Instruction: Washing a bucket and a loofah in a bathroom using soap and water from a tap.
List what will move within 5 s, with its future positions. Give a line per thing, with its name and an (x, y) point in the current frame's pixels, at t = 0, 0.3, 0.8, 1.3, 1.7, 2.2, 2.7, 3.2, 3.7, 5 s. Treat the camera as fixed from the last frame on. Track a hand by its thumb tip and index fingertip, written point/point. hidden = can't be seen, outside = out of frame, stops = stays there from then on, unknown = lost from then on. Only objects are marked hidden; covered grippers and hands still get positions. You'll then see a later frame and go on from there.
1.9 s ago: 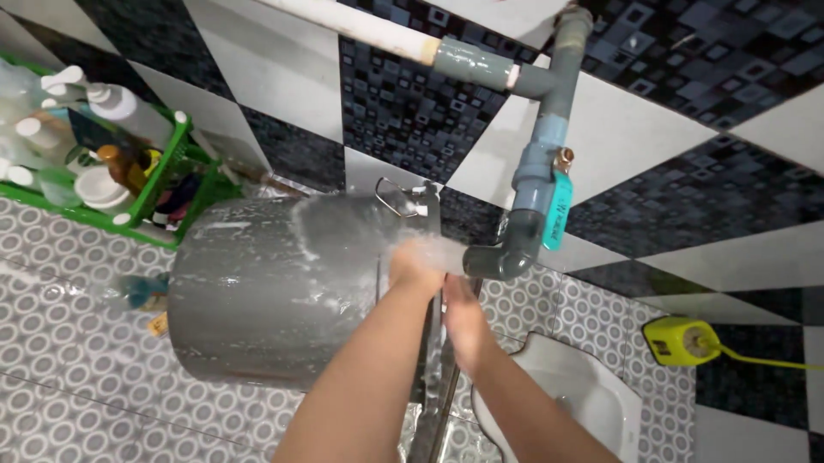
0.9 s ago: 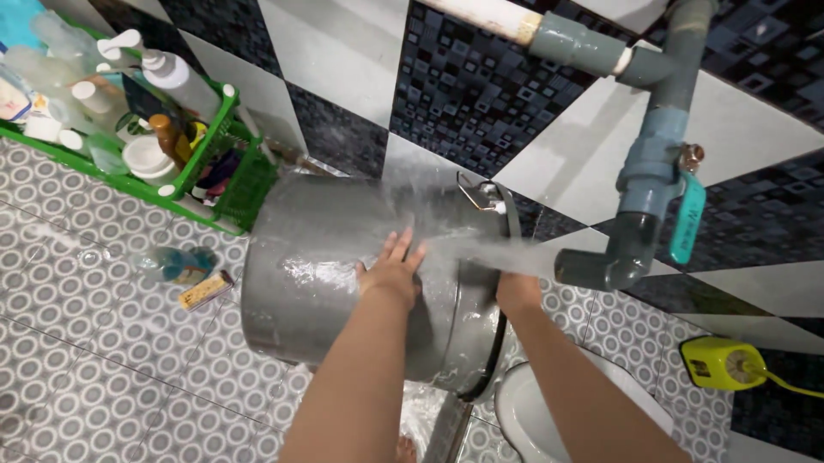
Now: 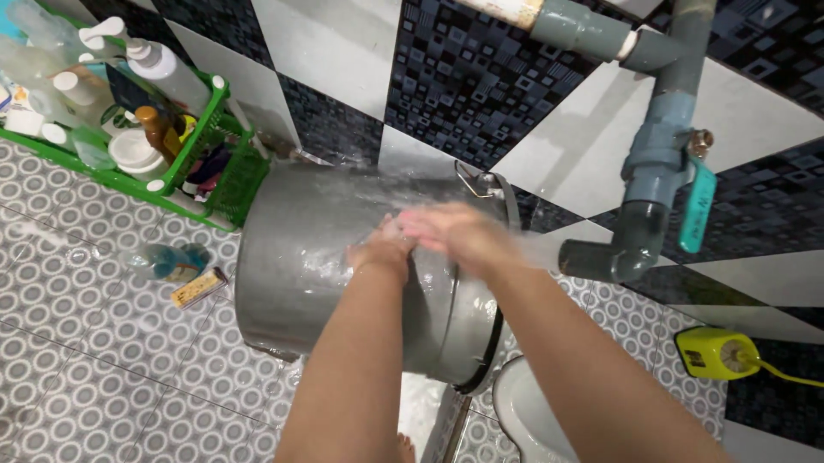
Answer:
large gray plastic bucket: (373, 273) (369, 276) (369, 272) (371, 270) (377, 272) (385, 288) (390, 265) (379, 287) (381, 322) (396, 256)
left hand: (403, 266)/(409, 229) (395, 271)/(411, 234) (401, 285)/(420, 230) (398, 282)/(413, 239) (344, 260)/(338, 214) (324, 302)/(322, 260) (421, 214)/(401, 180) (459, 212)/(463, 183) (416, 235)/(417, 226) (500, 234)/(494, 234)
right hand: (423, 213)/(398, 219) (419, 220)/(408, 221) (419, 254)/(430, 232) (429, 218)/(425, 211) (426, 247)/(429, 232) (486, 244)/(502, 236) (475, 246)/(484, 226) (485, 256)/(481, 219) (440, 252)/(431, 219) (514, 215)/(523, 190)

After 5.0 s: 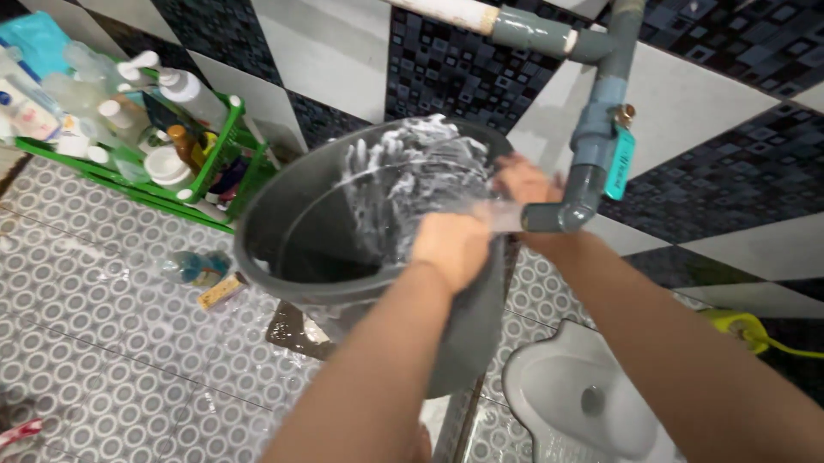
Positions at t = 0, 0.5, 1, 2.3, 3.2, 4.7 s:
large gray plastic bucket: (380, 257) (383, 247) (379, 223) (380, 220) (377, 216) (364, 250)
left hand: (477, 234)/(473, 234) (448, 248)/(427, 231) (460, 221)/(442, 199) (456, 188)/(434, 167) (467, 182)/(436, 172) (396, 255)/(392, 232)
right hand: (490, 215)/(497, 190) (473, 197)/(473, 175) (472, 182)/(474, 160) (469, 219)/(452, 227) (447, 251)/(436, 240) (447, 207)/(428, 217)

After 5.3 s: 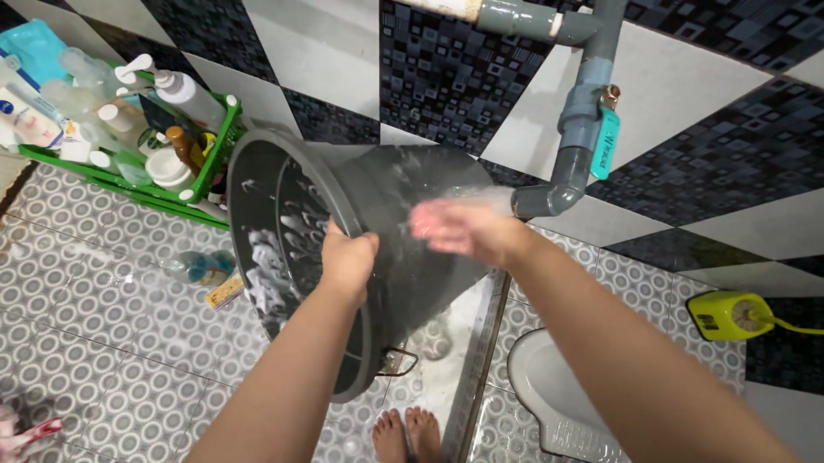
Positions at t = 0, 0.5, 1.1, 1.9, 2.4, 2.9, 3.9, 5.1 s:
large gray plastic bucket: (360, 251) (351, 257) (354, 235) (360, 257) (352, 260) (357, 257) (382, 293) (444, 290)
left hand: (375, 240)/(366, 210) (374, 231)/(349, 201) (336, 256)/(305, 245) (332, 339)/(340, 320) (357, 323)/(348, 317) (464, 223)/(415, 186) (465, 277)/(425, 237) (405, 210)/(338, 192)
right hand: (438, 213)/(420, 217) (456, 194)/(452, 192) (453, 262)/(461, 305) (419, 249)/(423, 245) (433, 281)/(432, 259) (477, 327)/(460, 295) (431, 222)/(444, 214) (481, 277)/(494, 244)

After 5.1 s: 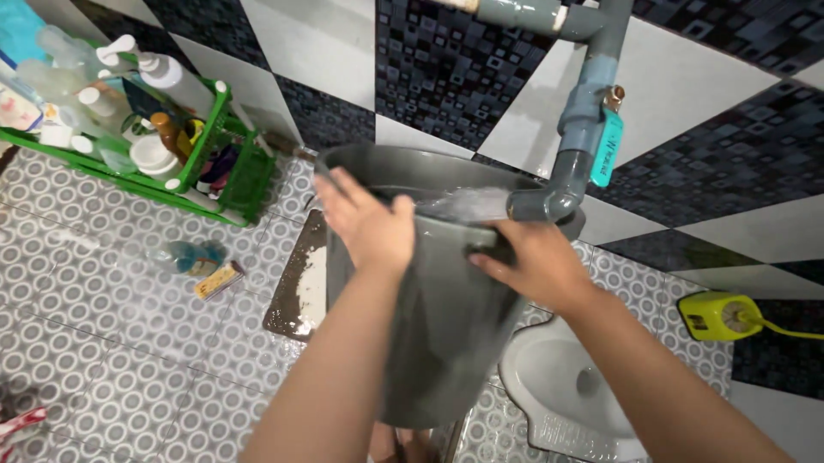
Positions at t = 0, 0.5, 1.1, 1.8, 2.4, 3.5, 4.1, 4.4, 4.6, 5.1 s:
large gray plastic bucket: (438, 277) (465, 284) (414, 271) (389, 266) (395, 256) (405, 259) (385, 258) (387, 259) (409, 264) (409, 266)
left hand: (398, 197)/(329, 179) (469, 223)/(445, 231) (453, 278)/(422, 254) (424, 250)/(415, 258) (468, 247)/(455, 249) (473, 245)/(466, 244) (400, 193)/(391, 195) (394, 193)/(388, 197) (397, 195)/(392, 200) (286, 254)/(272, 251)
right hand: (474, 262)/(487, 229) (470, 254)/(480, 234) (458, 272)/(461, 243) (449, 188)/(435, 178) (478, 164)/(448, 167) (466, 200)/(454, 193) (412, 212)/(424, 217) (406, 238)/(422, 245) (456, 246)/(463, 251) (523, 233)/(531, 204)

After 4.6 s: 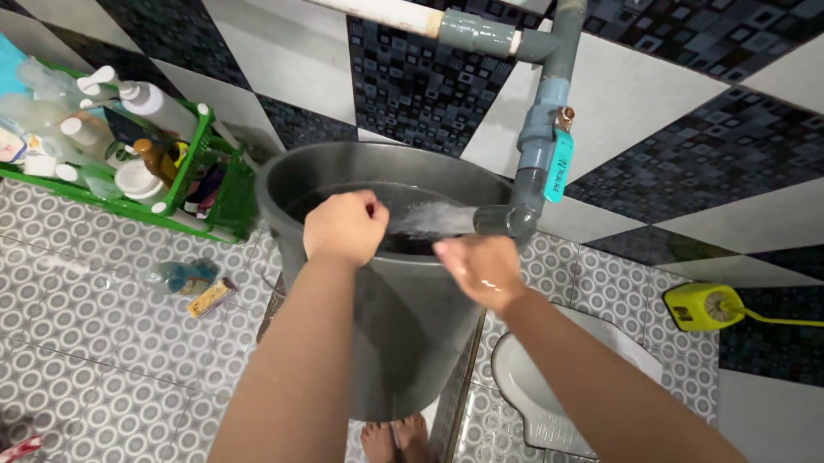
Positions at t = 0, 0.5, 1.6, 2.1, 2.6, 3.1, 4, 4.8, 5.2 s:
large gray plastic bucket: (393, 273) (395, 274) (284, 266) (337, 276) (345, 279) (408, 289) (440, 303) (276, 281) (301, 243)
left hand: (379, 206)/(375, 211) (273, 266)/(259, 264) (363, 243)/(328, 197) (400, 270)/(391, 235) (237, 238)/(199, 237) (328, 219)/(297, 220) (484, 243)/(466, 220) (121, 278)/(97, 302) (162, 299)/(181, 312)
right hand: (438, 255)/(446, 259) (505, 240)/(511, 211) (349, 197)/(346, 208) (443, 236)/(457, 246) (460, 233)/(484, 253) (542, 287)/(540, 308) (529, 420)/(514, 439) (416, 216)/(432, 216) (298, 245)/(305, 185)

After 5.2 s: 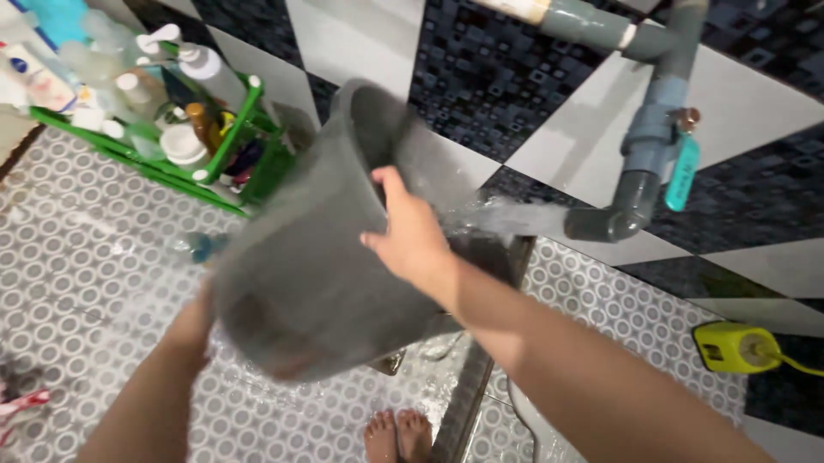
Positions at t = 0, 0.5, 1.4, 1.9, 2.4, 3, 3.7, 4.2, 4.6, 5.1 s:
large gray plastic bucket: (350, 238) (392, 245) (391, 252) (387, 275) (383, 282) (389, 272) (335, 233) (335, 233) (343, 234) (342, 247)
left hand: (206, 276)/(218, 291) (296, 249)/(269, 223) (302, 318)/(250, 308) (281, 291)/(243, 254) (354, 269)/(343, 251) (260, 287)/(239, 284) (338, 193)/(317, 189) (346, 195)/(327, 184) (354, 197)/(333, 191) (389, 220)/(384, 222)
right hand: (358, 240)/(372, 181) (419, 338)/(376, 299) (461, 238)/(450, 228) (451, 214)/(434, 192) (429, 206)/(410, 216) (452, 226)/(443, 211) (444, 256)/(438, 259) (429, 232)/(424, 241) (410, 299)/(410, 310) (399, 204)/(395, 215)

